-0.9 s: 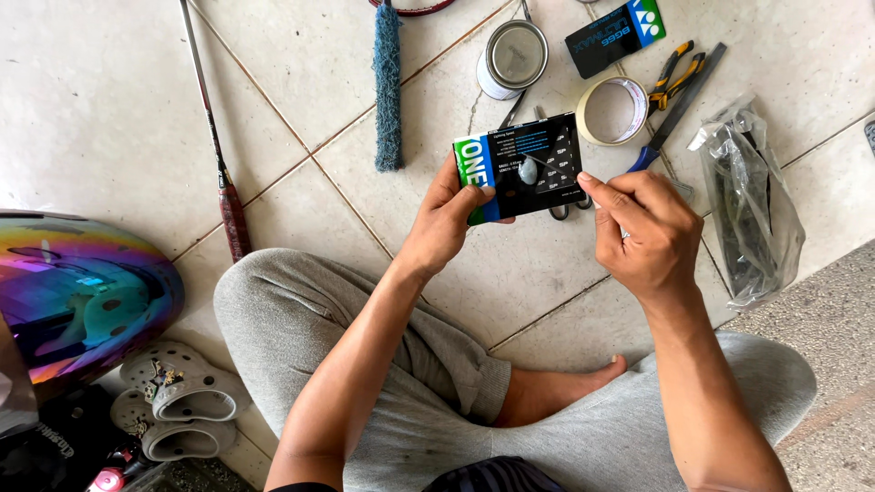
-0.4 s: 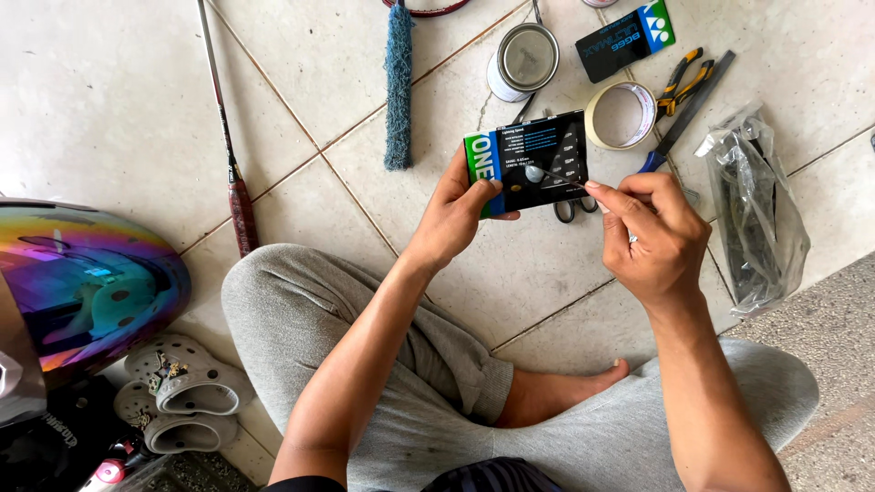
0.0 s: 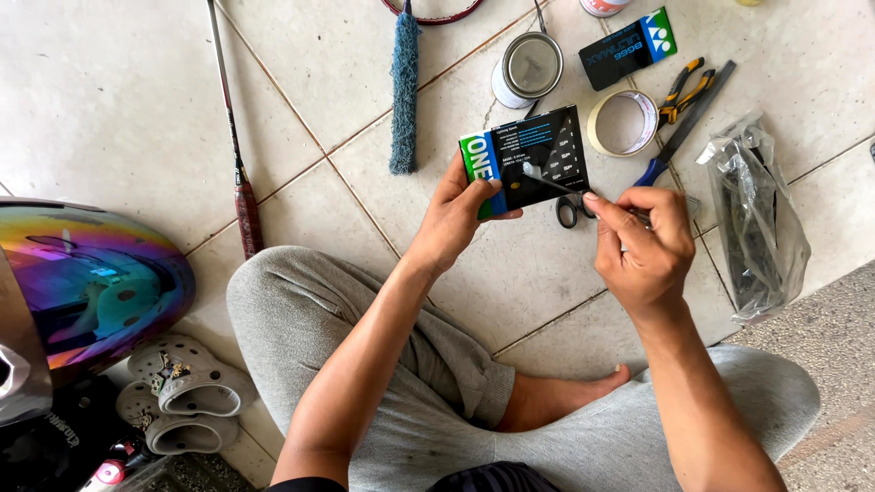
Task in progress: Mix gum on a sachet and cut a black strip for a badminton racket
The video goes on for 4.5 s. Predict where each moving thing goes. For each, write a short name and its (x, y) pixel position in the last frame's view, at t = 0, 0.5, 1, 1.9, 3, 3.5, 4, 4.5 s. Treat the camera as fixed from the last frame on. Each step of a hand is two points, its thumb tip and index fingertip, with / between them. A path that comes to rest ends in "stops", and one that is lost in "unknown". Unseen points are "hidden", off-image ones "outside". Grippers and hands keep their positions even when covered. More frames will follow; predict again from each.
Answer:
black Yonex sachet with gum: (525, 163) (523, 160) (526, 167) (501, 185) (508, 208) stops
small screwdriver: (571, 191) (565, 189) (559, 202) (577, 206) (547, 255) stops
pink badminton racket with blue towel grip: (406, 41) (406, 41) (406, 41) (406, 41) (406, 41) (406, 41) (401, 17) (345, 36)
left hand: (495, 179)/(500, 153) (495, 178)/(499, 155) (499, 186)/(503, 163) (479, 191)/(471, 170) (364, 125)/(433, 169) (386, 103)/(434, 146) (420, 145)/(393, 121) (387, 153)/(352, 135)
right hand: (604, 196)/(588, 197) (590, 193)/(573, 193) (581, 206)/(562, 199) (580, 212)/(578, 196) (615, 238)/(615, 202) (694, 280)/(591, 293) (696, 279)/(635, 294) (644, 246)/(636, 264)

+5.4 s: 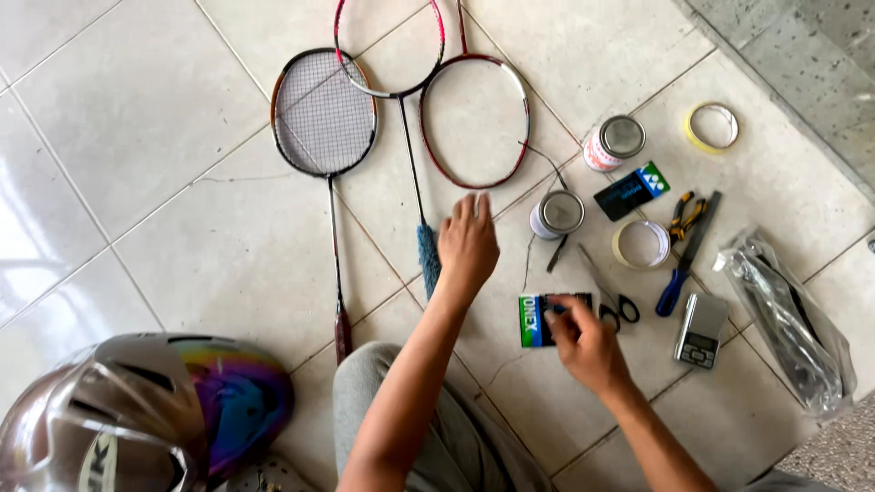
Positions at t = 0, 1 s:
left hand: (487, 225)/(483, 195) (515, 202)/(520, 192)
right hand: (551, 318)/(549, 303) (545, 173)/(545, 179)

